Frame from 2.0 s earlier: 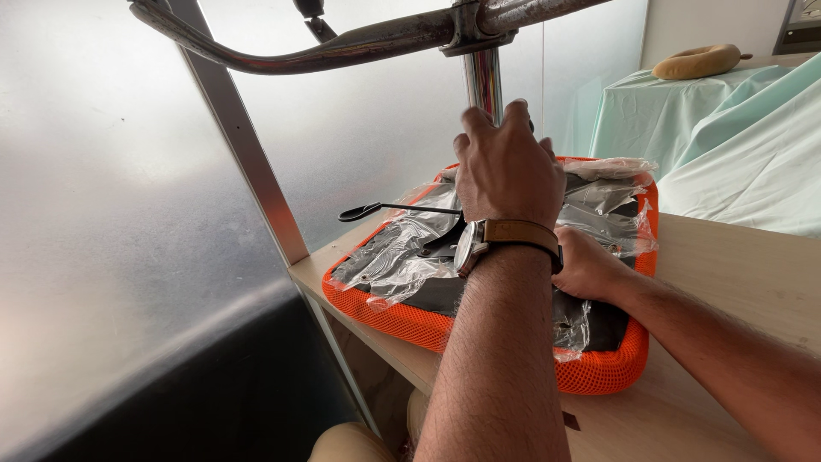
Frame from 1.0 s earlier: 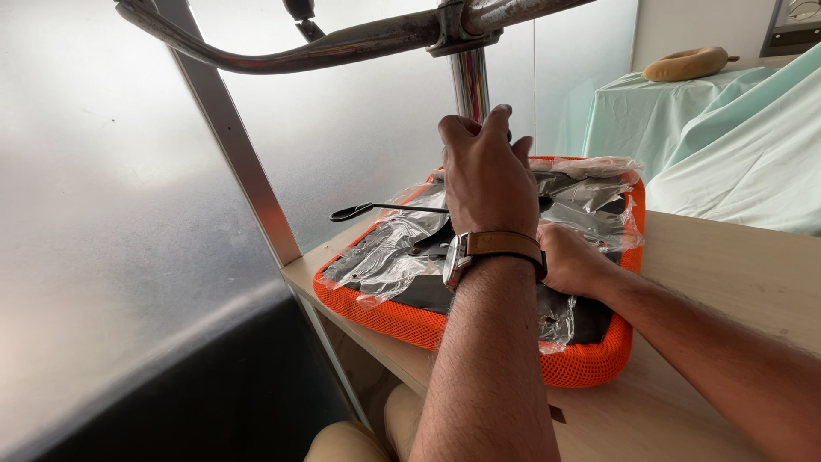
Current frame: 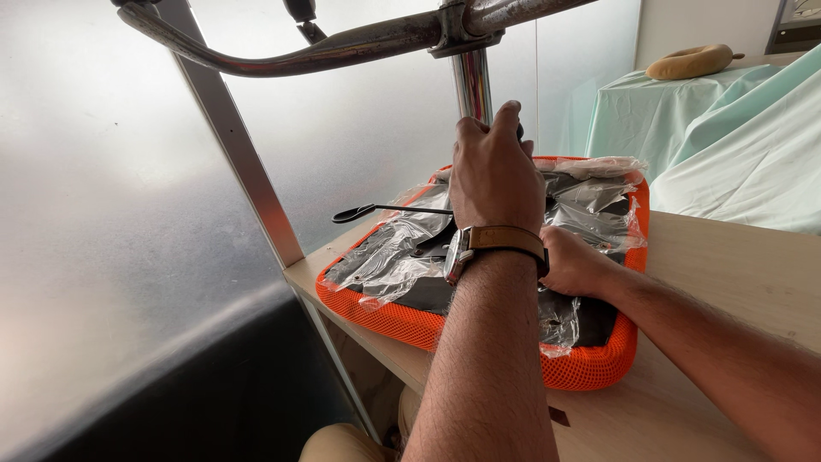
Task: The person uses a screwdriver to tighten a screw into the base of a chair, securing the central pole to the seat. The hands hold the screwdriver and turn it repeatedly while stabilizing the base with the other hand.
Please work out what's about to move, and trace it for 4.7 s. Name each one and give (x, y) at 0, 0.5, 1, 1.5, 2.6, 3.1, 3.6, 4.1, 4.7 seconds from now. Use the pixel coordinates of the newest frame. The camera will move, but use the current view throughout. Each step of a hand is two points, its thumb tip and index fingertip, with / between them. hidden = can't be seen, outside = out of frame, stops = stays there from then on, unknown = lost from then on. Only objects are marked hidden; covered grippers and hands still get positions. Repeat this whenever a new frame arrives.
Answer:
black and orange screwdriver: (520, 131) (509, 125) (500, 119) (526, 120) (495, 117) (499, 119) (491, 122) (497, 118) (498, 120)
left hand: (521, 143)/(508, 104) (520, 143)/(508, 101) (526, 137)/(522, 97) (532, 139)/(514, 85) (521, 147)/(507, 93) (528, 149)/(509, 100) (525, 149)/(507, 112) (531, 145)/(512, 100) (515, 143)/(515, 101)
right hand: (516, 271)/(521, 253) (527, 262)/(535, 249) (531, 271)/(546, 235) (528, 275)/(532, 257) (525, 262)/(527, 245) (533, 265)/(539, 254) (533, 272)/(543, 231) (537, 276)/(548, 222) (530, 278)/(536, 251)

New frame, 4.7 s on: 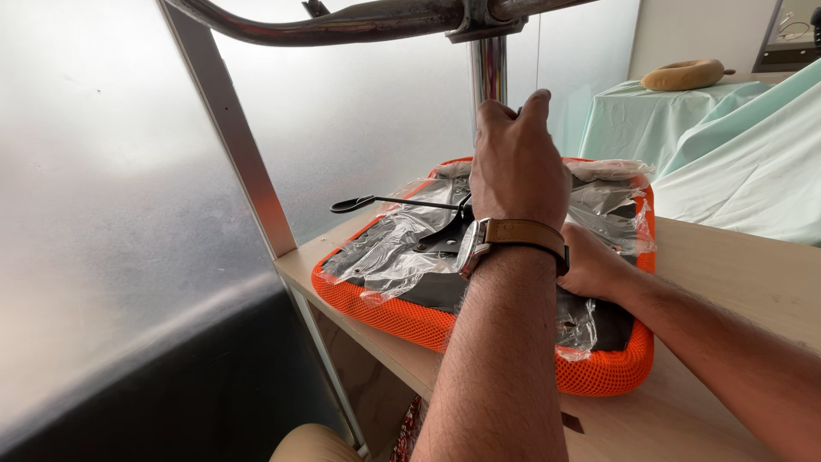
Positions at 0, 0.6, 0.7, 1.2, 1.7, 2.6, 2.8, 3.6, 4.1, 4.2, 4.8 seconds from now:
left hand: (536, 136)/(538, 93) (528, 145)/(527, 97) (543, 149)/(530, 92) (540, 142)/(526, 94) (540, 142)/(520, 103) (525, 137)/(515, 117) (525, 142)/(511, 112) (530, 136)/(513, 97) (537, 146)/(512, 94) (536, 142)/(511, 103) (541, 133)/(525, 108)
right hand: (533, 279)/(540, 252) (533, 273)/(541, 248) (533, 282)/(543, 231) (535, 273)/(539, 251) (536, 272)/(540, 246) (533, 270)/(531, 244) (530, 269)/(528, 248) (531, 269)/(528, 247) (531, 269)/(538, 257) (532, 264)/(538, 261) (531, 269)/(532, 266)

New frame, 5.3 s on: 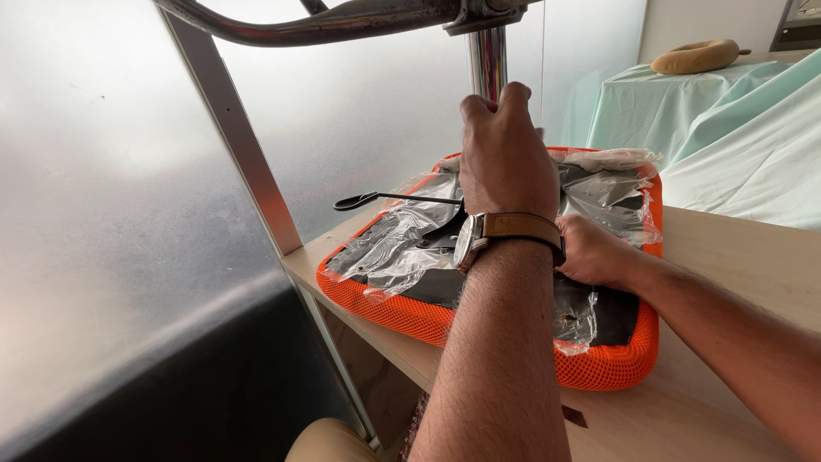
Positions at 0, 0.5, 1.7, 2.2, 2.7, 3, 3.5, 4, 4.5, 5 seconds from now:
left hand: (527, 130)/(516, 95) (525, 140)/(511, 93) (539, 122)/(511, 87) (535, 121)/(509, 94) (535, 129)/(511, 102) (519, 131)/(497, 98) (521, 136)/(508, 93) (529, 148)/(497, 90) (524, 140)/(504, 82) (535, 146)/(506, 88)

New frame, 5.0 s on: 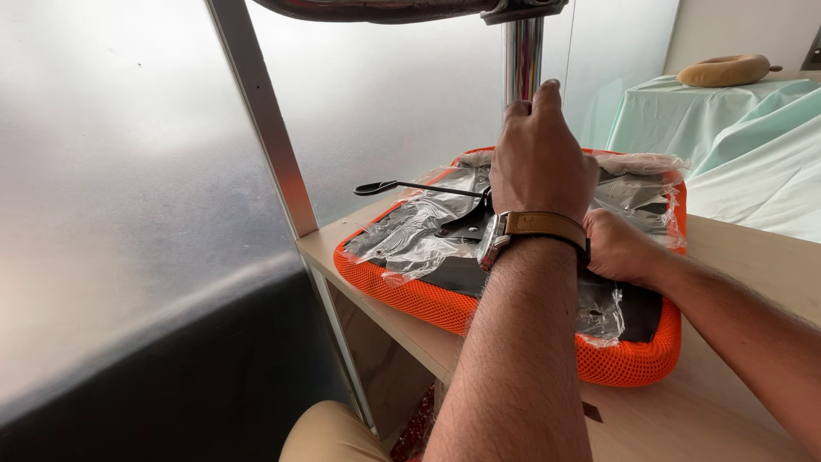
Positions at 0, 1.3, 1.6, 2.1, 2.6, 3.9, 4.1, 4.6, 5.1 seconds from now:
black and orange screwdriver: hidden (567, 109) hidden hidden hidden (549, 119) (550, 129) (544, 117) hidden
left hand: (571, 141)/(547, 80) (577, 131)/(563, 86) (575, 134)/(563, 81) (584, 137)/(556, 87) (591, 141)/(550, 90) (548, 142)/(542, 77) (563, 140)/(533, 86) (556, 130)/(538, 90) (553, 135)/(542, 83)

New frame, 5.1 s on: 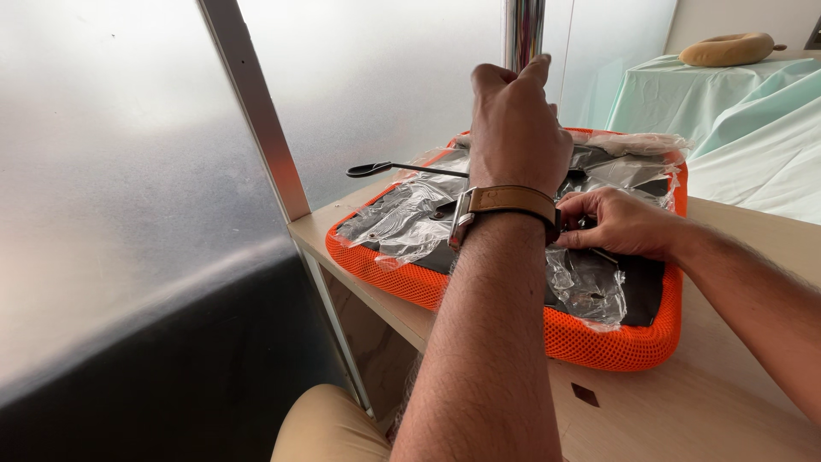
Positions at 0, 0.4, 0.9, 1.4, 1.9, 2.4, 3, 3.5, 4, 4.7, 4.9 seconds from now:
black and orange screwdriver: hidden hidden hidden (543, 105) (550, 96) (543, 104) (547, 93) (549, 89) hidden hidden hidden
left hand: (547, 113)/(536, 57) (546, 126)/(525, 61) (557, 114)/(529, 75) (553, 118)/(528, 79) (564, 113)/(537, 78) (548, 116)/(529, 76) (555, 102)/(538, 70) (551, 96)/(545, 60) (539, 118)/(539, 60) (538, 134)/(542, 65) (543, 147)/(535, 69)
right hand: (557, 245)/(543, 235) (560, 241)/(547, 233) (559, 241)/(545, 232) (556, 242)/(546, 234) (556, 244)/(545, 234) (556, 243)/(543, 234) (557, 243)/(544, 234) (558, 244)/(545, 236) (573, 229)/(557, 216) (592, 271)/(581, 252) (576, 263)/(584, 250)

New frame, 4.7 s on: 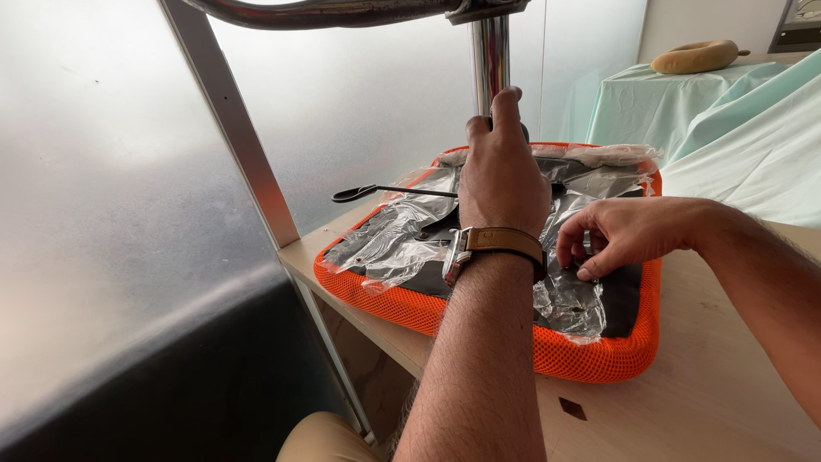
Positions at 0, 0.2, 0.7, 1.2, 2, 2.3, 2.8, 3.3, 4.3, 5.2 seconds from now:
black and orange screwdriver: hidden hidden hidden (453, 137) (450, 142) (445, 145) (416, 152) (444, 138) (418, 144) (427, 139)
small metal screw: (577, 266) (575, 264) (568, 259) (562, 254) (573, 204) (564, 200) (653, 196) (643, 210) (531, 234) (491, 298)
left hand: (513, 157)/(511, 93) (519, 169)/(505, 97) (507, 124)/(489, 54) (486, 168)/(459, 99) (454, 166)/(431, 108) (449, 165)/(425, 110) (447, 189)/(420, 120) (450, 170)/(430, 112) (424, 169)/(400, 105) (433, 159)/(412, 102)
right hand: (576, 285)/(565, 267) (560, 278)/(567, 265) (549, 261)/(559, 254) (567, 259)/(557, 245) (578, 195)/(575, 184) (581, 216)/(578, 203) (646, 202)/(652, 196) (633, 212)/(642, 207) (535, 249)/(520, 227) (499, 308)/(484, 297)

